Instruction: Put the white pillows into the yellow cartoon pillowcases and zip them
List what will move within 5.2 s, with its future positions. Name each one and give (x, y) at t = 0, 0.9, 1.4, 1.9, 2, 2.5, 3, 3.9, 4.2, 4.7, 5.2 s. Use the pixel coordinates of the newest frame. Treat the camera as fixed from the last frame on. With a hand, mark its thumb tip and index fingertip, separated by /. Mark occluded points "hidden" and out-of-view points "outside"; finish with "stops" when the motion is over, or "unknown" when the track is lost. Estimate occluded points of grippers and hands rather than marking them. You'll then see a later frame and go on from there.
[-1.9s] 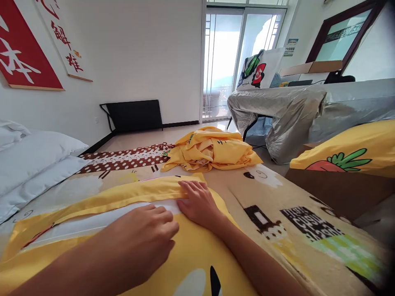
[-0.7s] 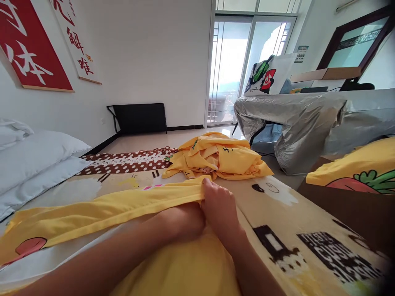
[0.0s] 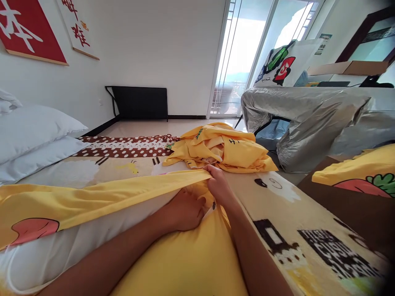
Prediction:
yellow cartoon pillowcase: (160, 259) (160, 260) (161, 256) stops
left hand: (204, 208)/(199, 212) (205, 210)/(204, 209) (202, 204)/(207, 188) (204, 204)/(209, 194) (203, 204)/(208, 197) (204, 204)/(206, 201) (196, 195)/(201, 192) (195, 183)/(193, 175) (204, 198)/(207, 200) (204, 200)/(213, 197) (200, 194)/(206, 185)
right hand: (208, 181)/(201, 176) (212, 185)/(203, 179) (202, 179)/(199, 169) (217, 183)/(206, 175) (216, 183)/(206, 175) (208, 184)/(201, 175) (212, 182)/(201, 169) (212, 181)/(202, 174) (209, 182)/(199, 175) stops

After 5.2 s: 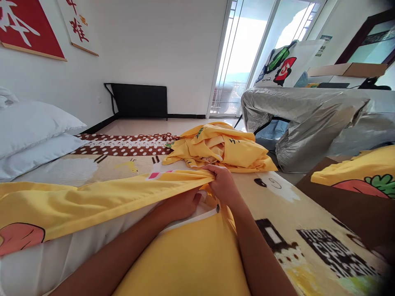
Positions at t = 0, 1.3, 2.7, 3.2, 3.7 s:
right hand: (211, 183)/(197, 172) (211, 182)/(198, 174) (207, 181)/(198, 176) (206, 182)/(198, 179) (205, 183)/(197, 182)

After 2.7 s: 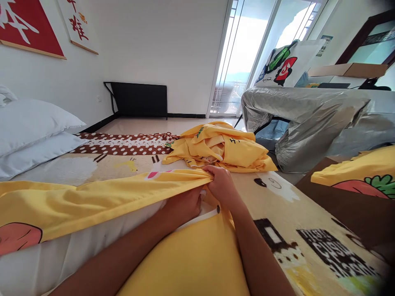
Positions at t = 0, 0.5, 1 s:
left hand: (200, 194)/(208, 178) (202, 190)/(204, 179) (202, 192)/(208, 188)

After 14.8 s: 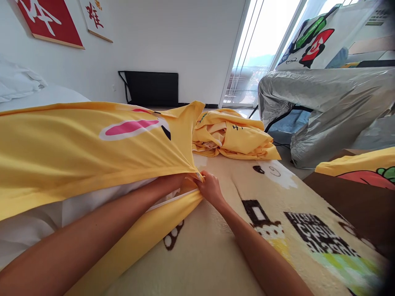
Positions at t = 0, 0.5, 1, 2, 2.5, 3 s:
yellow cartoon pillowcase: (99, 160) (98, 161) (100, 161) (101, 159) (97, 177) (90, 205)
white pillow: hidden (72, 206) (73, 209) (88, 206) (62, 195) (4, 171)
right hand: (196, 179)/(197, 180) (199, 177)/(197, 179) (198, 172)/(197, 174) (198, 174)/(198, 179) (202, 168)/(199, 169) (202, 185)/(200, 183)

